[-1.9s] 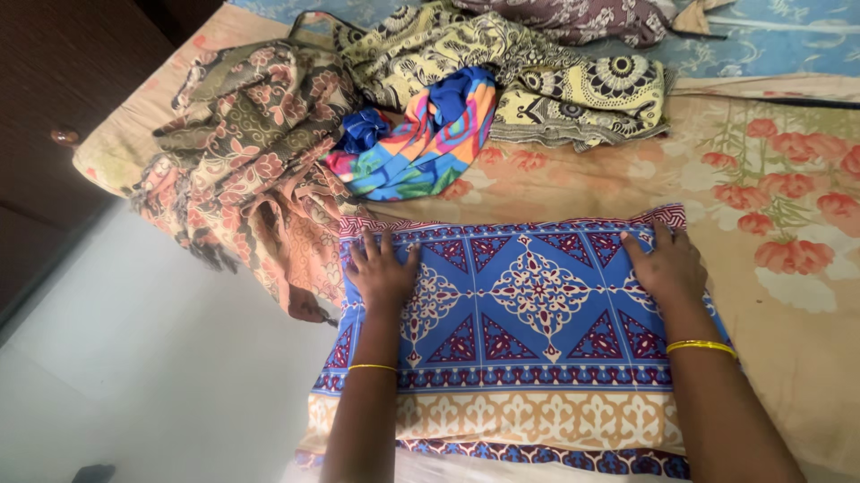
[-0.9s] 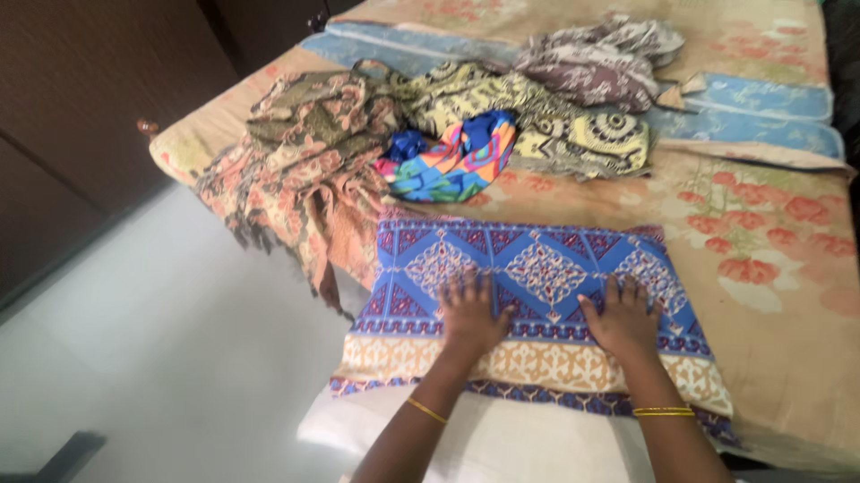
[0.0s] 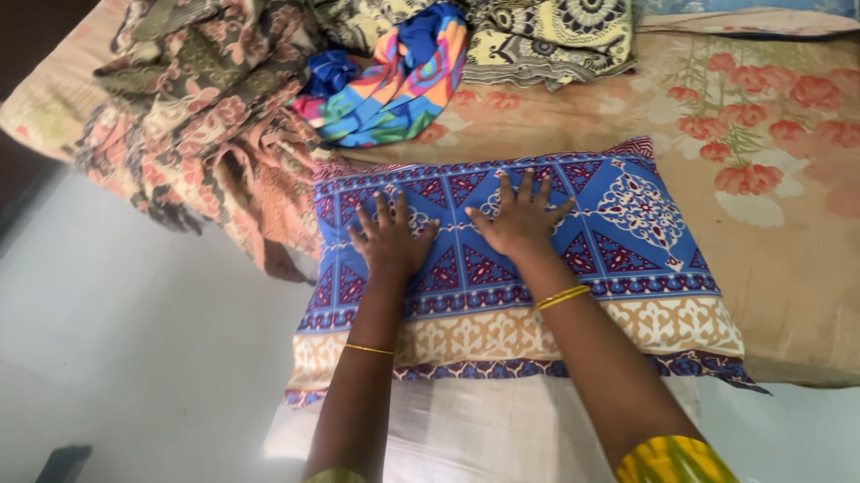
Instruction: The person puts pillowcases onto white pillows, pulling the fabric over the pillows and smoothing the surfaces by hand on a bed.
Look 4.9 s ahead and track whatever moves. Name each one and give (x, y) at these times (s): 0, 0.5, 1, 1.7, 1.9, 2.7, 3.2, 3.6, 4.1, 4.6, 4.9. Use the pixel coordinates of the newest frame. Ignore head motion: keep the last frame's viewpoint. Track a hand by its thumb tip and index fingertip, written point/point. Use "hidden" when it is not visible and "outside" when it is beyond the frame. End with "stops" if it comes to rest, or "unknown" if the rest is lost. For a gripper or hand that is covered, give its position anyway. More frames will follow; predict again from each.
blue patterned pillow: (504, 268) (504, 268) (504, 268) (504, 268) (504, 268) (565, 199) (608, 164) stops
plain white pillow: (484, 433) (484, 433) (484, 433) (484, 433) (484, 433) (484, 433) (484, 433) (484, 433) (472, 398) (463, 397) (463, 397)
left hand: (438, 222)/(400, 189) (434, 213)/(396, 184) (422, 237)/(397, 207) (400, 302)/(374, 267) (392, 303)/(357, 271) (368, 247)/(342, 228) (472, 281)/(443, 259) (466, 296)/(442, 297) (425, 296)/(408, 283) (438, 314)/(424, 290) (382, 294)/(370, 263)
right hand: (467, 213)/(503, 174) (569, 187)/(594, 157) (578, 236)/(610, 201) (423, 342)/(436, 283) (477, 333)/(495, 279) (784, 195)/(826, 190) (558, 268)/(601, 230) (561, 276)/(601, 233) (535, 299)/(550, 281) (479, 295)/(487, 256) (488, 281)/(500, 251)

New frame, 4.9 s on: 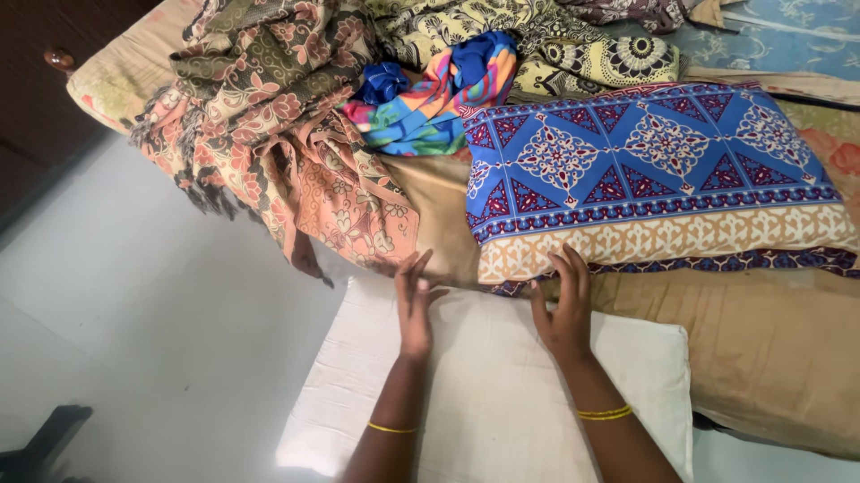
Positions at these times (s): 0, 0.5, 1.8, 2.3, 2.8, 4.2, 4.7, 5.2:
blue patterned pillow: (652, 185) (652, 185) (650, 192) (608, 223) (334, 293) hidden hidden hidden
left hand: (431, 282)/(421, 254) (471, 298)/(438, 261) (519, 246)/(501, 234) (493, 273)/(478, 259) (171, 461)/(175, 438) outside/(21, 472) (503, 306)/(497, 270) (497, 218)/(479, 191)
right hand: (536, 284)/(552, 256) (527, 290)/(563, 251) (590, 273)/(597, 265) (744, 313)/(709, 264) (500, 323)/(498, 281) (440, 244)/(457, 213) (528, 263)/(556, 234) (514, 204)/(534, 179)

